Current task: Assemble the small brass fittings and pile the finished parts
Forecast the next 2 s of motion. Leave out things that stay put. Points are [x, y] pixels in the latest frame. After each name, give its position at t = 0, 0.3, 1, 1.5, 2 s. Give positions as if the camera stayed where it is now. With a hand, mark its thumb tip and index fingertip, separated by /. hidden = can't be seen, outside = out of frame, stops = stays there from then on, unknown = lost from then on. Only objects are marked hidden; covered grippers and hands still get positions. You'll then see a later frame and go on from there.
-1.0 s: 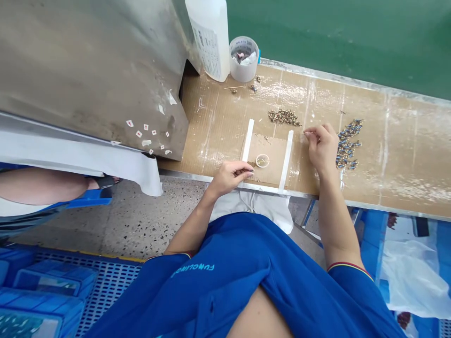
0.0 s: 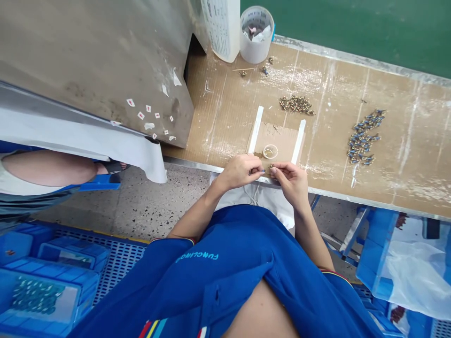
right hand: [270, 168]/[270, 167] [265, 169]/[267, 169] [264, 174]/[267, 179] [265, 171]/[265, 173] [269, 168]/[267, 169]

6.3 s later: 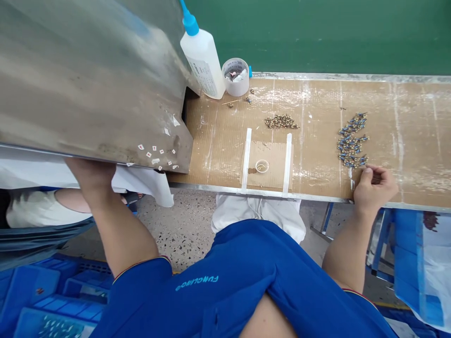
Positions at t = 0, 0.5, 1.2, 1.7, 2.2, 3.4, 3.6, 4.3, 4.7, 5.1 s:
small blue-gray valve insert: hidden hidden [233, 165] [248, 181] [250, 183] stops
thin applicator stick: hidden hidden [366, 173] [269, 169] [259, 166] [261, 177] [260, 177] [258, 179] [270, 165] hidden
right hand: [365, 173]/[364, 169] [365, 174]/[365, 169] [379, 172]/[378, 172] [271, 169]/[274, 165] [260, 164]/[257, 167] [265, 174]/[262, 176] [264, 174]/[261, 177] [261, 178]/[258, 181] [273, 166]/[270, 168] [290, 143]/[287, 141]

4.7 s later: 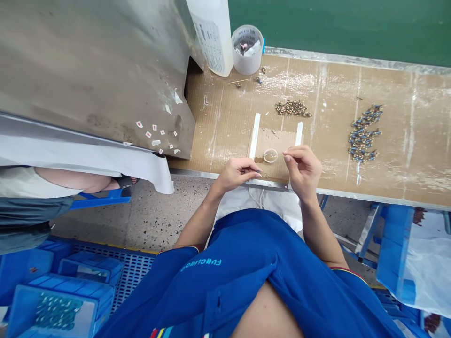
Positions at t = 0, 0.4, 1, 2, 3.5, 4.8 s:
small brass fitting: hidden [308, 114] [306, 114] [297, 150] [274, 170] [268, 175]
right hand: [285, 155]/[281, 158] [303, 132]/[299, 130] [309, 117]/[306, 116] [296, 148]/[296, 146] [275, 171]/[274, 170] [266, 177]/[269, 179]

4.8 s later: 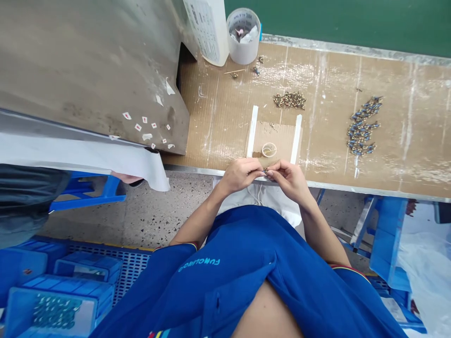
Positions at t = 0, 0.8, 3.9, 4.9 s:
thin applicator stick: hidden hidden [375, 158] [282, 154]
left hand: [267, 172]/[259, 176] [266, 174]/[263, 176] [55, 93]/[57, 99] [261, 165]/[257, 166]
right hand: [264, 172]/[267, 175] [268, 172]/[267, 174] [382, 159]/[384, 157] [286, 154]/[284, 148]

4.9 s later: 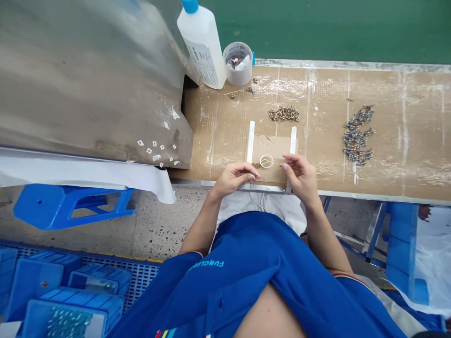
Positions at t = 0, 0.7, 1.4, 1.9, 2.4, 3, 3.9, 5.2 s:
small blue-gray valve insert: [258, 177] [248, 171] [254, 173] [259, 175] [259, 175] [259, 175] [257, 175] [261, 178]
small brass fitting: hidden hidden hidden hidden hidden hidden [299, 117] [269, 175]
thin applicator stick: [279, 164] [269, 162] [266, 162] [267, 168] [261, 170] [261, 171] hidden hidden
left hand: [259, 177]/[256, 177] [248, 168]/[249, 174] [257, 174]/[258, 176] [261, 176]/[258, 178] [261, 177]/[258, 178] [260, 176]/[258, 178] [259, 176]/[257, 177] [264, 180]/[257, 186]
right hand: [283, 165]/[281, 159] [272, 164]/[271, 164] [270, 159]/[267, 163] [274, 165]/[270, 167] [266, 168]/[263, 172] [264, 168]/[261, 173] [301, 118]/[300, 118] [268, 176]/[269, 175]

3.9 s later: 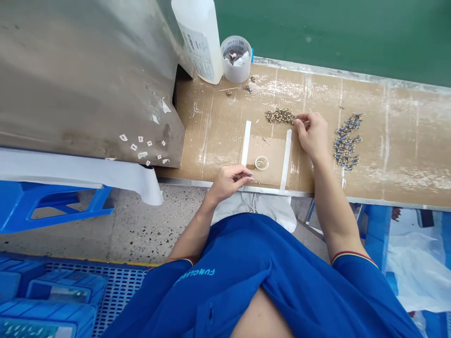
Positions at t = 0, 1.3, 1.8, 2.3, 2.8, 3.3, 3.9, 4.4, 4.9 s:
small blue-gray valve insert: [252, 177] [255, 180] [256, 181] [254, 183] [253, 184] [256, 181] stops
small brass fitting: [294, 120] [264, 177] [259, 180] [256, 183] stops
left hand: [254, 178]/[251, 179] [259, 182]/[250, 188] [259, 182]/[250, 188] [258, 184]/[251, 187] [256, 184]/[250, 190] [257, 183]/[256, 185] [257, 186]/[253, 189] stops
right hand: [296, 121]/[294, 121] [263, 178]/[264, 178] [257, 182]/[259, 181] [255, 185]/[258, 186] [254, 186]/[258, 190] [260, 182]/[261, 182] [256, 185]/[262, 189] [260, 185]/[262, 186] [257, 183]/[262, 188]

